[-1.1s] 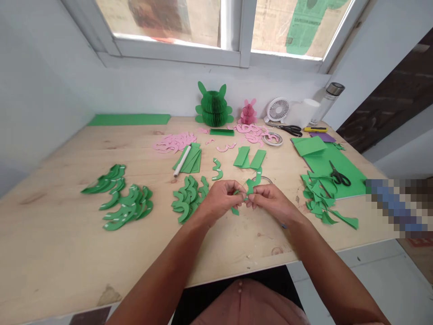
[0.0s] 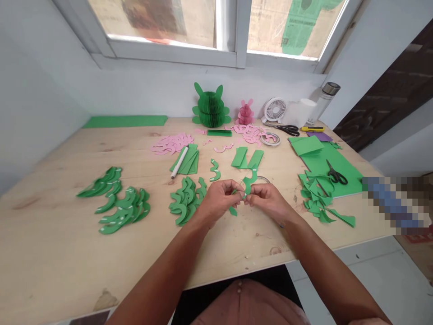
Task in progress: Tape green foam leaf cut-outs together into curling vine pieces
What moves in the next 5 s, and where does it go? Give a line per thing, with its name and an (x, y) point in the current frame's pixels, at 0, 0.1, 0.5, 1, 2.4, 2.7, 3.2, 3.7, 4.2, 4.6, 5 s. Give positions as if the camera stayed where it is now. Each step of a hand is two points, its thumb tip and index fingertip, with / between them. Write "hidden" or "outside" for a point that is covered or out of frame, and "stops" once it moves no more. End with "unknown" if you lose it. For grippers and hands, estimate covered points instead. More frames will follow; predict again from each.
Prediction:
right hand: (246, 199)/(249, 205) (246, 199)/(249, 204) (246, 199)/(250, 205) (246, 198)/(250, 204) (247, 195)/(249, 203) (247, 192)/(250, 202) (246, 192)/(250, 201) (248, 189)/(250, 200) (247, 193)/(250, 200) stops

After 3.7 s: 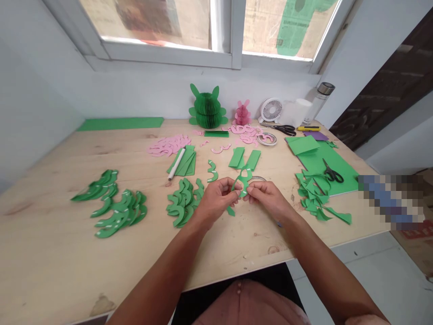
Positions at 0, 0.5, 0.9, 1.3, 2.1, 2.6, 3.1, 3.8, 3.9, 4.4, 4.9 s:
right hand: (245, 189)/(247, 200) (244, 193)/(247, 200) (244, 191)/(247, 200) (243, 193)/(249, 202) (242, 198)/(247, 202) (244, 199)/(246, 202) stops

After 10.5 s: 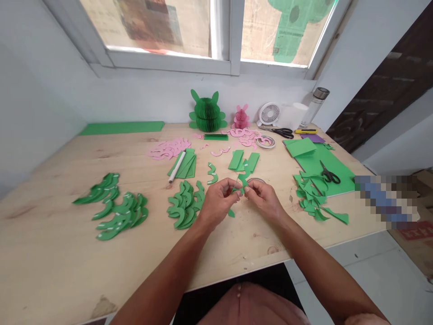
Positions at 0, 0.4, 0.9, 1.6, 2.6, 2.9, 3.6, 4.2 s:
green wavy foam cut-out: (243, 181) (243, 182) (243, 182) (231, 178) hidden hidden (202, 210) (202, 210)
left hand: (243, 193)/(241, 189) (243, 193)/(241, 190) (242, 193)/(241, 189) (231, 189)/(230, 186) (226, 193)/(229, 189) (230, 193)/(233, 190) (248, 198)/(247, 203) (243, 188)/(244, 192)
right hand: (246, 189)/(248, 197) (243, 191)/(249, 196) (246, 190)/(246, 197) (251, 186)/(250, 189) (252, 184)/(250, 188) (254, 182)/(252, 188) (258, 179)/(259, 190) (254, 180)/(252, 191)

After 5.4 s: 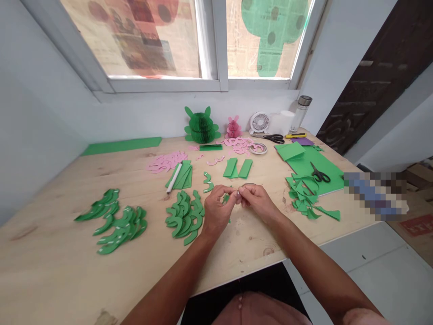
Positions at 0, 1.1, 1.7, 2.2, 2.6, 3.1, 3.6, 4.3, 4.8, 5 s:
right hand: (238, 187)/(237, 200) (240, 187)/(239, 200) (241, 185)/(238, 201) (241, 185)/(238, 201) (241, 185)/(238, 201) (241, 186)/(237, 200) (237, 194)/(235, 197) (255, 178)/(256, 182) (279, 167)/(277, 168) (274, 171)/(273, 171)

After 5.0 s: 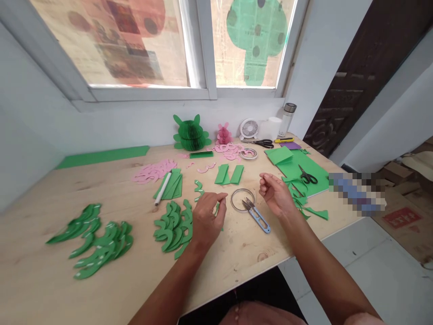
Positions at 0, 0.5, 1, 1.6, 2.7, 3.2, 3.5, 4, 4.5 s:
thin white tape roll: (243, 200) (243, 200) (243, 200) (245, 200) (240, 184) (241, 179) (241, 180) (243, 181) (245, 182)
blue thread snips: (257, 216) (257, 216) (255, 213) (270, 201) (265, 176) (258, 182) (257, 184) (257, 182) (259, 180)
left hand: (223, 202)/(227, 198) (223, 201)/(227, 198) (229, 205)/(232, 203) (250, 219)/(253, 218) (240, 197)/(242, 199) (238, 191)/(237, 196) stops
right hand: (264, 176)/(262, 176) (310, 182)/(312, 177) (253, 217)/(254, 204) (265, 204)/(265, 193) (265, 173)/(261, 172) (258, 177)/(251, 182) (257, 179)/(249, 184) (257, 180)/(250, 184) (257, 179)/(253, 187)

